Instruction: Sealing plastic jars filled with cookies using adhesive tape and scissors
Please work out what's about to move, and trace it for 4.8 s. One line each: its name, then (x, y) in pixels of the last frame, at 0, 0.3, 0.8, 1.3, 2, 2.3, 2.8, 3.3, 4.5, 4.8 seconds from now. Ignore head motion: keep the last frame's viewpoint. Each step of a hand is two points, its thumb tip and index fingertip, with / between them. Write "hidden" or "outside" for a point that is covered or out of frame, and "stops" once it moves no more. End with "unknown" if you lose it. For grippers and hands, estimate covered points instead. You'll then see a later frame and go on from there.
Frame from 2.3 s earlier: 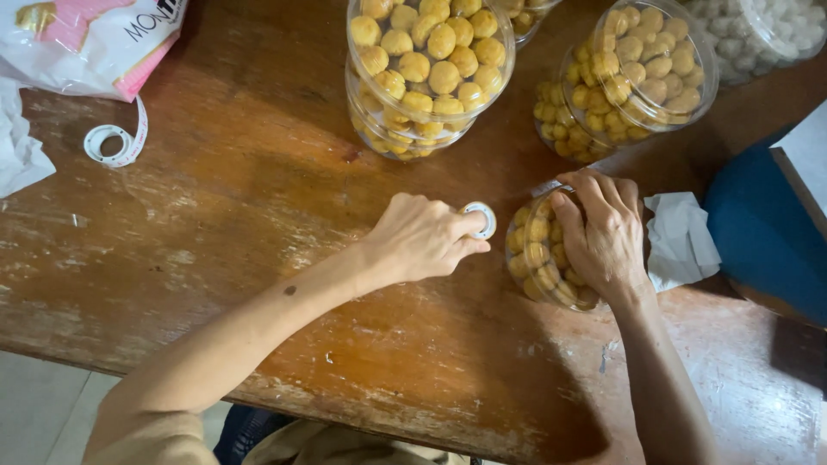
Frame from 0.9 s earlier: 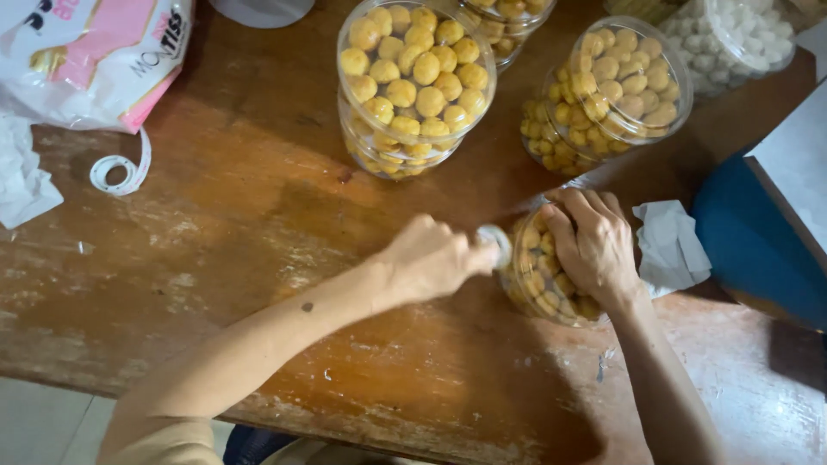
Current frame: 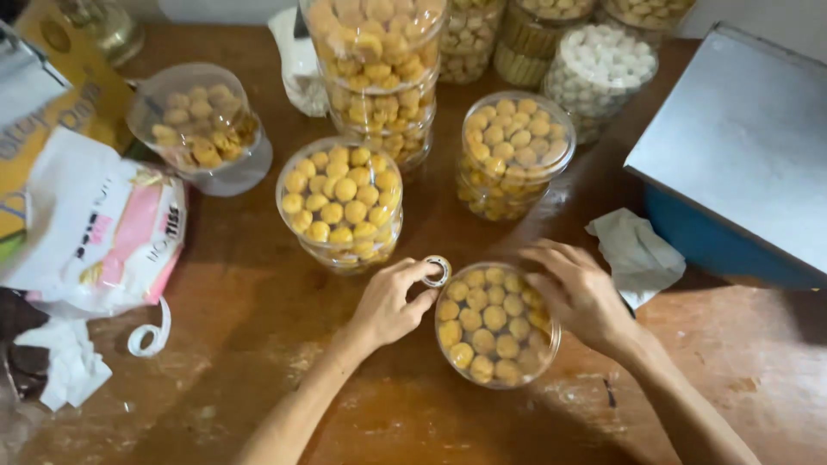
small yellowish tape roll: (435, 271) (438, 273) (435, 255) (425, 252) (420, 252) (420, 254) (417, 252) (407, 245) stops
black-handled scissors: hidden (577, 284) (572, 286) (554, 295) (492, 292) (491, 292) (488, 290) (489, 286) (562, 291) (560, 291)
left hand: (439, 295)/(440, 273) (454, 303)/(445, 277) (455, 302)/(440, 257) (441, 292)/(441, 235) (438, 293)/(438, 242) (441, 293)/(439, 244) (441, 294)/(437, 240) (438, 293)/(427, 234) (433, 288)/(419, 241) (435, 289)/(420, 243)
right hand: (533, 277)/(526, 251) (581, 324)/(575, 288) (626, 329)/(582, 278) (568, 325)/(551, 288) (514, 312)/(488, 291) (517, 307)/(484, 291) (506, 307)/(479, 290) (512, 301)/(484, 286) (563, 322)/(555, 289) (565, 322)/(554, 290)

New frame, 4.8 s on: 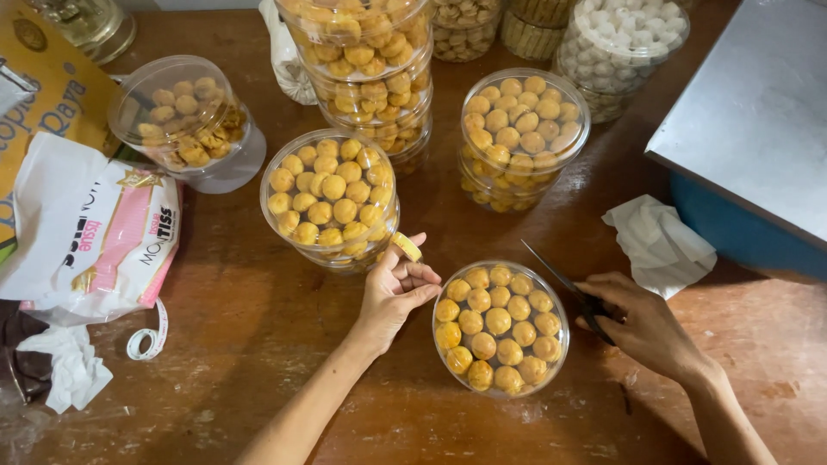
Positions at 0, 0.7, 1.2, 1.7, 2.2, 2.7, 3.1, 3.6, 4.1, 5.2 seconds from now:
small yellowish tape roll: (406, 245) (411, 250) (428, 251) (456, 244) (379, 222) (198, 99) (207, 83) (219, 82) (216, 85) (451, 133)
clear jar of round yellow cookies: (499, 329) (499, 329) (501, 330) (508, 339) (454, 335) (307, 192) (309, 168) stops
black-handled scissors: (576, 293) (573, 293) (574, 300) (536, 305) stops
stack of two clear cookie jars: (521, 136) (521, 136) (521, 136) (521, 136) (521, 136) (521, 136) (521, 136) (521, 136) (521, 136) (515, 152)
left hand: (439, 289)/(423, 238) (441, 287)/(429, 242) (447, 281)/(447, 246) (472, 275)/(477, 244) (396, 255)/(409, 230) (237, 121)/(225, 81) (246, 107)/(230, 73) (257, 114)/(244, 73) (257, 117)/(242, 79) (499, 180)/(455, 129)
right hand: (584, 320)/(572, 286) (600, 322)/(575, 278) (580, 320)/(568, 278) (546, 412)/(556, 284) (517, 416)/(514, 254) (370, 242)/(348, 109) (370, 196)/(363, 90) (340, 227)/(378, 106) (377, 161)/(373, 113) (552, 115)/(552, 104)

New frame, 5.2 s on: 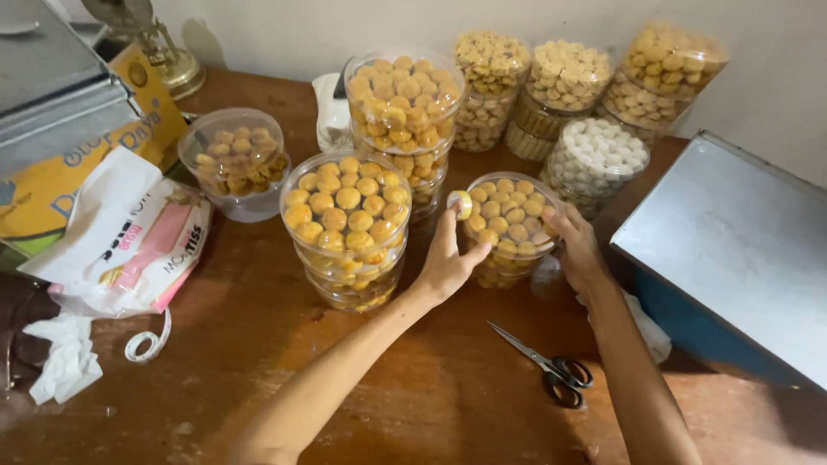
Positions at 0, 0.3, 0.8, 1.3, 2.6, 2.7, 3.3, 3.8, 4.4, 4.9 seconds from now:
small yellowish tape roll: (460, 204) (440, 267) (452, 314) (468, 323) (439, 350) (439, 351) (439, 338) (447, 331) stops
stack of two clear cookie jars: (509, 229) (494, 270) (492, 284) stops
left hand: (495, 246)/(463, 202) (456, 319)/(441, 259) (442, 343)/(458, 317) (463, 361)/(484, 342) (449, 369)/(444, 354) (450, 371)/(441, 362) (465, 348)/(441, 340) (474, 335)/(479, 301) stops
right hand: (541, 204)/(542, 197) (531, 246)/(520, 232) (480, 345)/(498, 301) (481, 352)/(477, 344) (510, 348)/(511, 354) (509, 350)/(510, 356) (539, 350)/(538, 357) (540, 340)/(537, 342) (539, 324)/(536, 328) (523, 329)/(562, 270)

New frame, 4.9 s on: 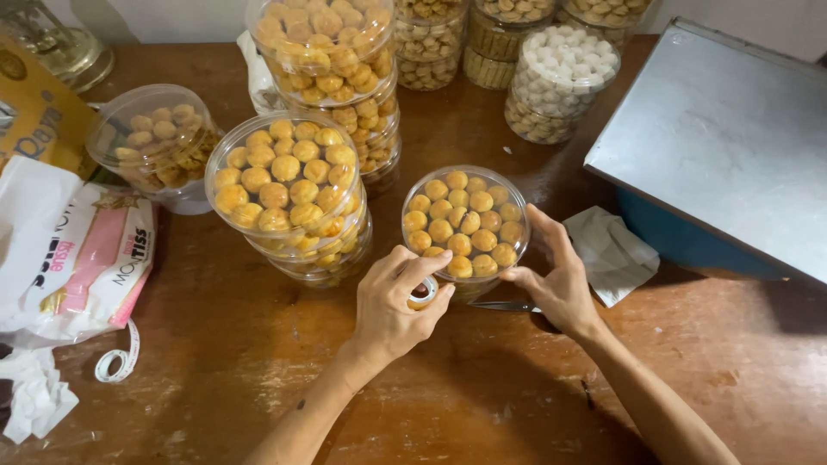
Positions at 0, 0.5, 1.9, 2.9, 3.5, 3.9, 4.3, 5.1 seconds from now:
black-handled scissors: (525, 307) (525, 307) (525, 307) (554, 325) (565, 347) (556, 339) (553, 328) (558, 325)
stack of two clear cookie jars: (464, 230) (465, 231) (481, 249) stops
left hand: (450, 284)/(454, 256) (455, 295)/(446, 254) (522, 298)/(543, 292) (513, 301)/(531, 305) (528, 307)/(532, 298) (528, 308)/(535, 298) (529, 309)/(536, 297) (530, 310)/(535, 306)
right hand: (502, 273)/(534, 203) (512, 180)/(474, 185) (525, 306)/(529, 307) (590, 336)/(558, 313) (596, 376)/(578, 341) (573, 366)/(567, 333) (569, 346)/(564, 323) (576, 332)/(569, 320)

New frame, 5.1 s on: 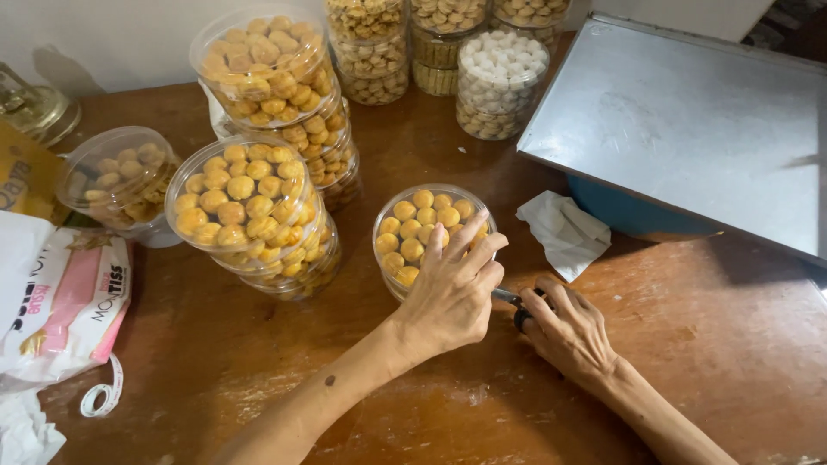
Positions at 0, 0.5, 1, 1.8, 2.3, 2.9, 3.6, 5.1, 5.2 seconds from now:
small yellowish tape roll: hidden (446, 316) (446, 316) (438, 314) (464, 300) (429, 316) (474, 358) (391, 241) (396, 240)
black-handled scissors: (516, 301) (564, 275) (561, 265) hidden hidden hidden (539, 302) stops
stack of two clear cookie jars: (434, 242) (436, 250) (436, 250) (427, 248) (429, 252) (427, 251) (460, 277) (449, 278) (449, 279)
left hand: (479, 286)/(484, 282) (410, 335)/(397, 333) (188, 361)/(173, 356) (406, 355)/(422, 334) (417, 337)/(451, 319) (419, 323)/(419, 327) (476, 385)/(467, 356) (395, 259)/(382, 255) (398, 256)/(389, 247)
right hand: (534, 306)/(525, 294) (578, 301)/(574, 263) (575, 279)/(569, 254) (490, 269)/(472, 239) (362, 207)/(367, 188) (364, 209)/(387, 210) (399, 245)/(406, 246) (404, 247)/(392, 204) (406, 247)/(390, 200)

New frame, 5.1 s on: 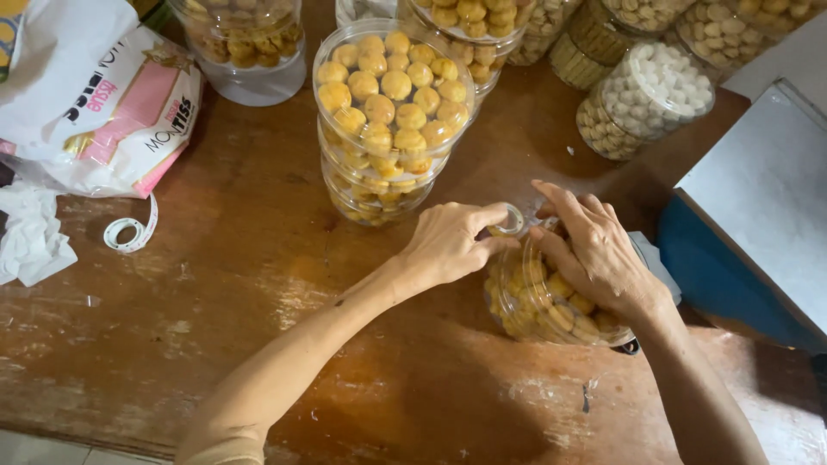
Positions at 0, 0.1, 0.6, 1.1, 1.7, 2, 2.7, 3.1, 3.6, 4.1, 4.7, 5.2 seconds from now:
small yellowish tape roll: (504, 220) (508, 221) (510, 229) (505, 258) (512, 313) (469, 251) (509, 212) (510, 223) (515, 248) (519, 309) (460, 234) (497, 205)
stack of two clear cookie jars: (557, 287) (557, 287) (569, 279) (570, 279) (556, 279) (557, 280) (555, 280) (558, 280) (574, 283) (568, 279) (555, 281) (553, 280)
left hand: (518, 244)/(499, 232) (519, 242)/(509, 227) (514, 266)/(518, 231) (510, 314)/(513, 267) (503, 354)/(508, 314) (471, 275)/(465, 254) (519, 240)/(507, 214) (520, 241)/(517, 221) (521, 290)/(528, 253) (498, 363)/(513, 312) (469, 261)/(454, 241) (507, 228)/(489, 217)
right hand: (532, 237)/(537, 186) (533, 237)/(539, 181) (639, 285)/(653, 239) (632, 267)/(642, 238) (566, 239)/(565, 202) (557, 249)/(560, 206) (563, 243)/(561, 206) (572, 248)/(573, 205) (644, 284)/(673, 252) (591, 245)/(591, 198) (555, 252)/(561, 209) (555, 250)/(560, 209)

